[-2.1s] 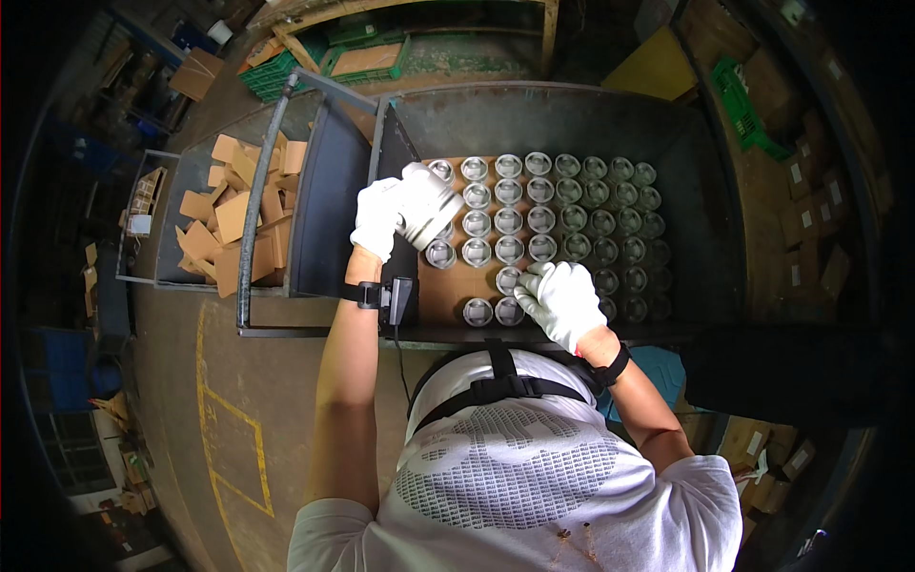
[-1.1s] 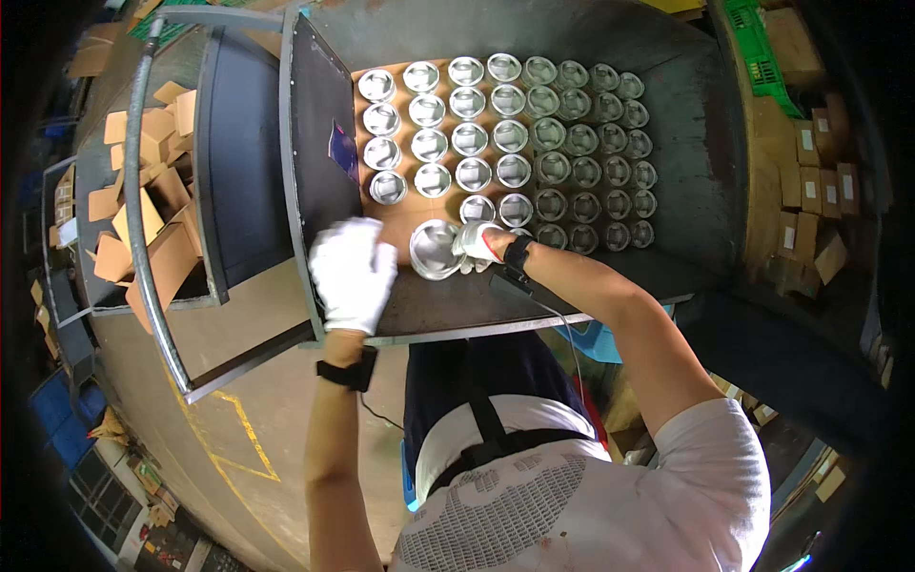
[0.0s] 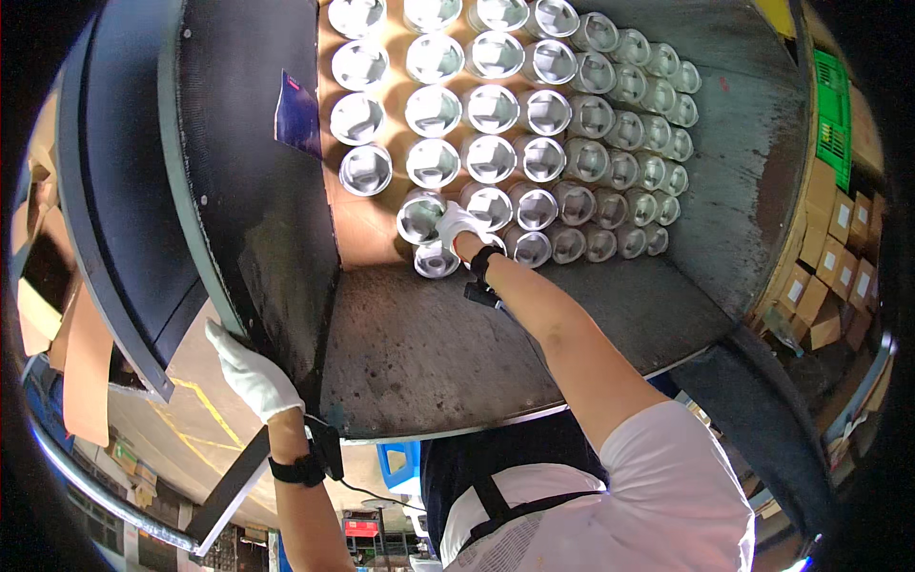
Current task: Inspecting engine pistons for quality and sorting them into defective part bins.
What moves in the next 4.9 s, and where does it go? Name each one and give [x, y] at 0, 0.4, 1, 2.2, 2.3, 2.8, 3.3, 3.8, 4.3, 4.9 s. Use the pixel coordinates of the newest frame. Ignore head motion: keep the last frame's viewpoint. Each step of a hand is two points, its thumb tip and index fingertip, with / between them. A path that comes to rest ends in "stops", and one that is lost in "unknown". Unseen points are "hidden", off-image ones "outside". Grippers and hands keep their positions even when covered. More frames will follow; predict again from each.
silver aluminum engine piston: [432, 163] [432, 163] [432, 163] [438, 160] [439, 161] [437, 159] [463, 218] [512, 490] outside outside
left hand: [209, 325]/[227, 312] [215, 348]/[204, 334] [219, 346]/[205, 329] [233, 357]/[217, 344] [235, 358]/[216, 346] [227, 344]/[232, 334] [225, 305]/[247, 298] [230, 325]/[210, 298] [472, 544]/[470, 542] outside
right hand: [442, 218]/[444, 214] [442, 214]/[445, 208] [445, 213]/[450, 187] [433, 187]/[440, 180] [435, 186]/[442, 180] [441, 181]/[449, 174] [457, 237]/[476, 226] [507, 471]/[508, 433] outside outside

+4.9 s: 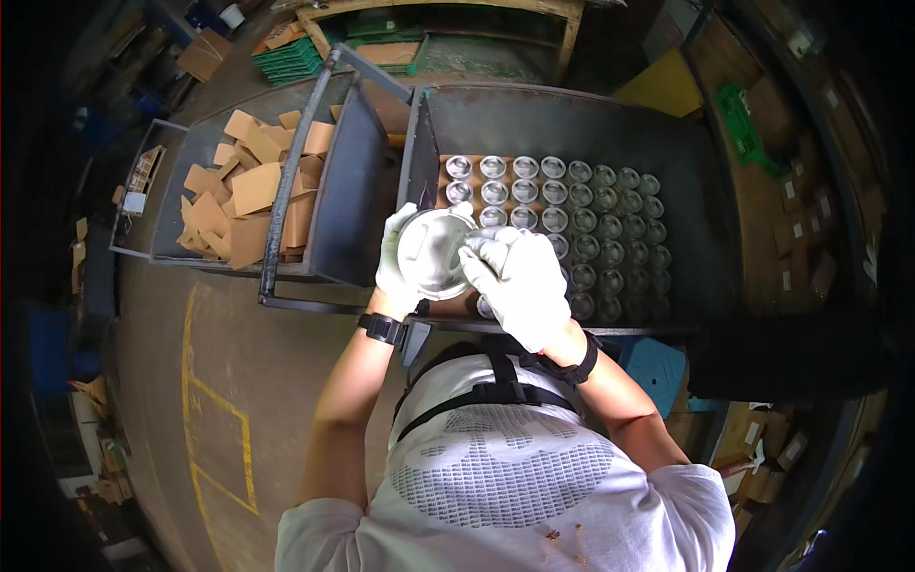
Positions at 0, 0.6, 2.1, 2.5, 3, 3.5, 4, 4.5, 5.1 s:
silver aluminum engine piston: [436, 253] [418, 251] [430, 250] [435, 248] [451, 264] [501, 273] [549, 227] [508, 241] [488, 251]
left hand: [405, 208]/[456, 209] [386, 203]/[455, 194] [394, 219]/[436, 216] [399, 224]/[435, 222] [428, 240]/[449, 237] [498, 280]/[496, 269] [374, 233]/[373, 232] [372, 243]/[382, 261] [370, 256]/[372, 268]
right hand: [472, 268]/[473, 252] [441, 298]/[438, 280] [445, 300]/[445, 292] [447, 299]/[450, 290] [472, 271]/[483, 267] [512, 296]/[503, 305] [556, 241]/[558, 248] [514, 255]/[520, 256] [499, 262]/[505, 264]

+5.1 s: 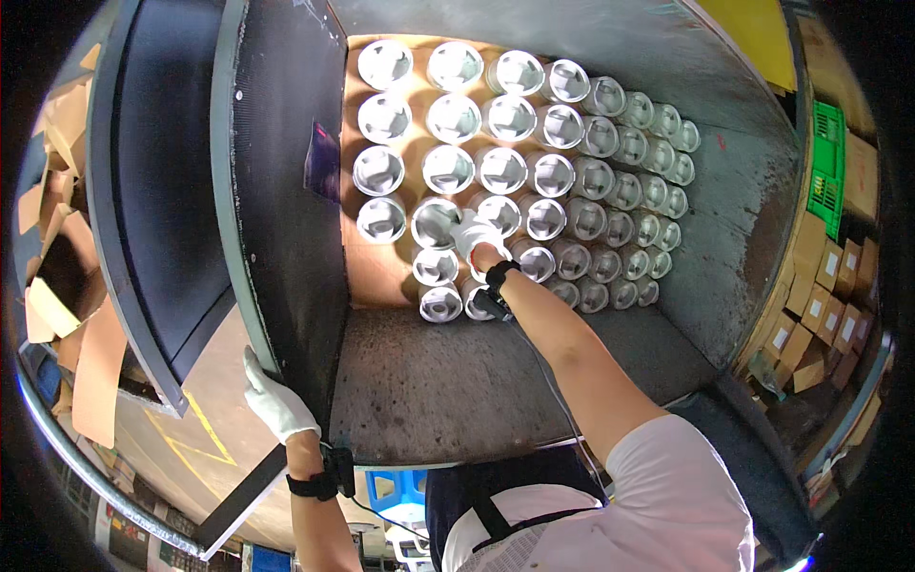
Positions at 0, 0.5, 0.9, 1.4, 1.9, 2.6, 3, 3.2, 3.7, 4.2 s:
left hand: [244, 357]/[254, 344] [245, 367]/[254, 353] [245, 365]/[257, 355] [246, 370]/[252, 360] [253, 379]/[252, 367] [260, 393]/[241, 370] [255, 391]/[241, 368] [257, 390]/[241, 368] [254, 395]/[238, 375] [255, 398]/[239, 378]
right hand: [451, 227]/[459, 224] [446, 224]/[456, 219] [449, 222]/[460, 217] [452, 204]/[462, 205] [449, 198]/[454, 189] [443, 197]/[449, 196] [430, 207]/[435, 188] [439, 203]/[442, 196] [421, 205]/[434, 198] [422, 198]/[434, 195]

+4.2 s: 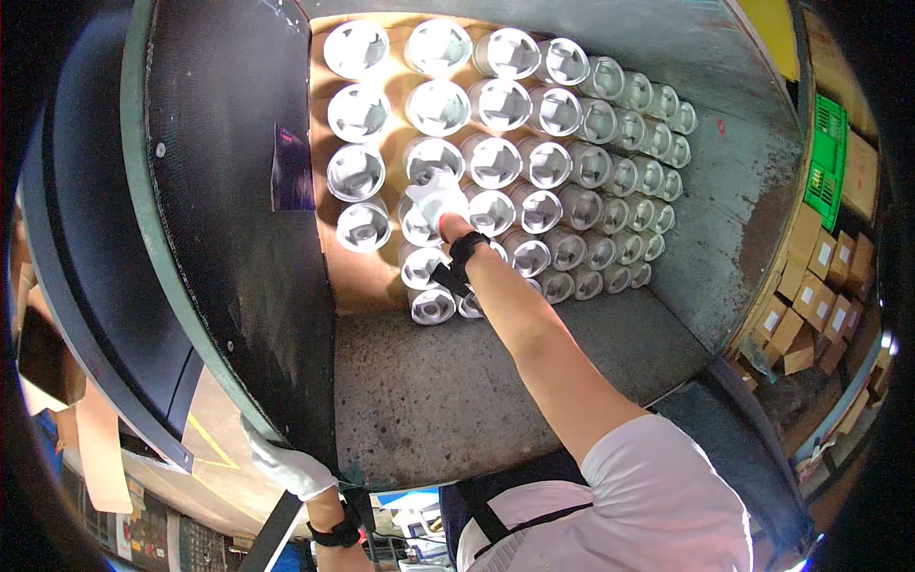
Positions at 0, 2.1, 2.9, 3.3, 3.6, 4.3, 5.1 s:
silver aluminum engine piston: [433, 163] [424, 191] [544, 528] outside outside outside outside
left hand: [259, 437]/[238, 417] [232, 417]/[259, 406] [231, 408]/[229, 368] outside/[419, 547] outside outside outside
right hand: [409, 191]/[422, 186] [416, 222]/[413, 207] [513, 505]/[519, 475] outside outside outside outside

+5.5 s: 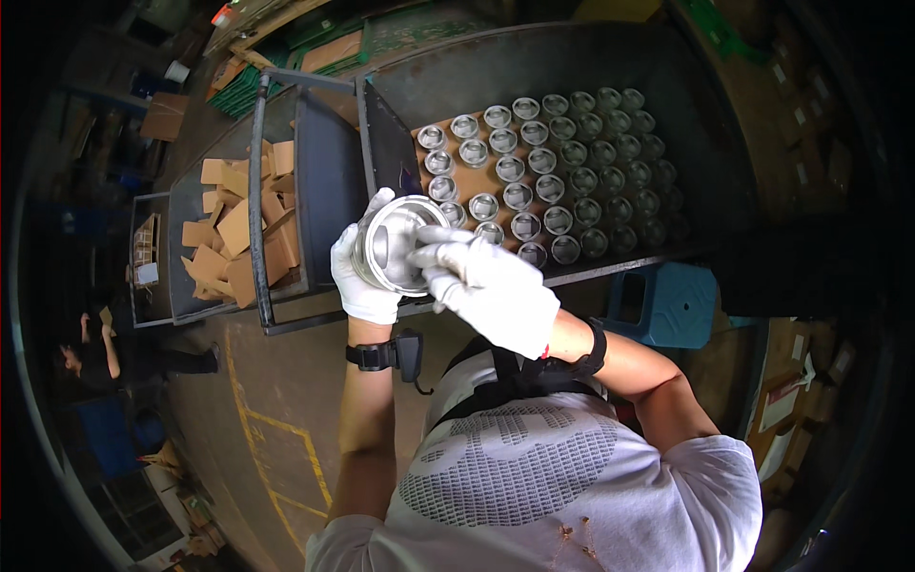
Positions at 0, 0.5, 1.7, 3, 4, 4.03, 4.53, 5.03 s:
silver aluminum engine piston: [403, 246] [399, 243] [416, 244] [372, 256] [365, 255] [366, 255] [375, 257] [380, 266]
left hand: [342, 227]/[386, 195] [338, 238]/[380, 193] [372, 210]/[409, 205] [317, 241]/[360, 185] [324, 219]/[368, 197] [324, 218]/[367, 198] [330, 217]/[380, 198] [337, 232]/[385, 210]
right hand: [437, 281]/[424, 262] [416, 271]/[412, 258] [457, 194]/[452, 176] [412, 253]/[410, 259] [418, 267]/[426, 253] [422, 267]/[428, 248] [434, 289]/[416, 272] [426, 290]/[421, 277]

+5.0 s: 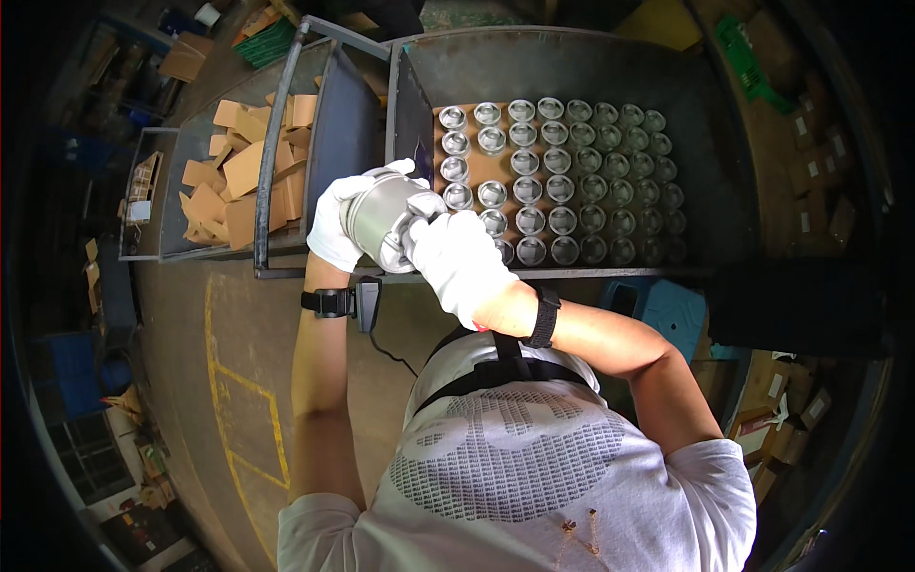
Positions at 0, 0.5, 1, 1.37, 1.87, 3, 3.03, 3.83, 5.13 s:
silver aluminum engine piston: [395, 222] [383, 219] [392, 212] [400, 223] [395, 223] [343, 239] [341, 240] [342, 236] [324, 248]
left hand: [359, 177]/[410, 167] [345, 171]/[401, 163] [363, 190]/[427, 192] [381, 217]/[433, 218] [379, 219]/[431, 222] [281, 237]/[321, 158] [281, 241]/[320, 159] [286, 256]/[313, 155] [261, 265]/[289, 170]
right hand: [436, 254]/[434, 240] [442, 259]/[424, 241] [412, 231]/[415, 211] [401, 201]/[414, 195] [397, 207]/[404, 198] [427, 268]/[409, 243] [426, 268]/[408, 243] [410, 253]/[401, 239] [372, 245]/[380, 219]

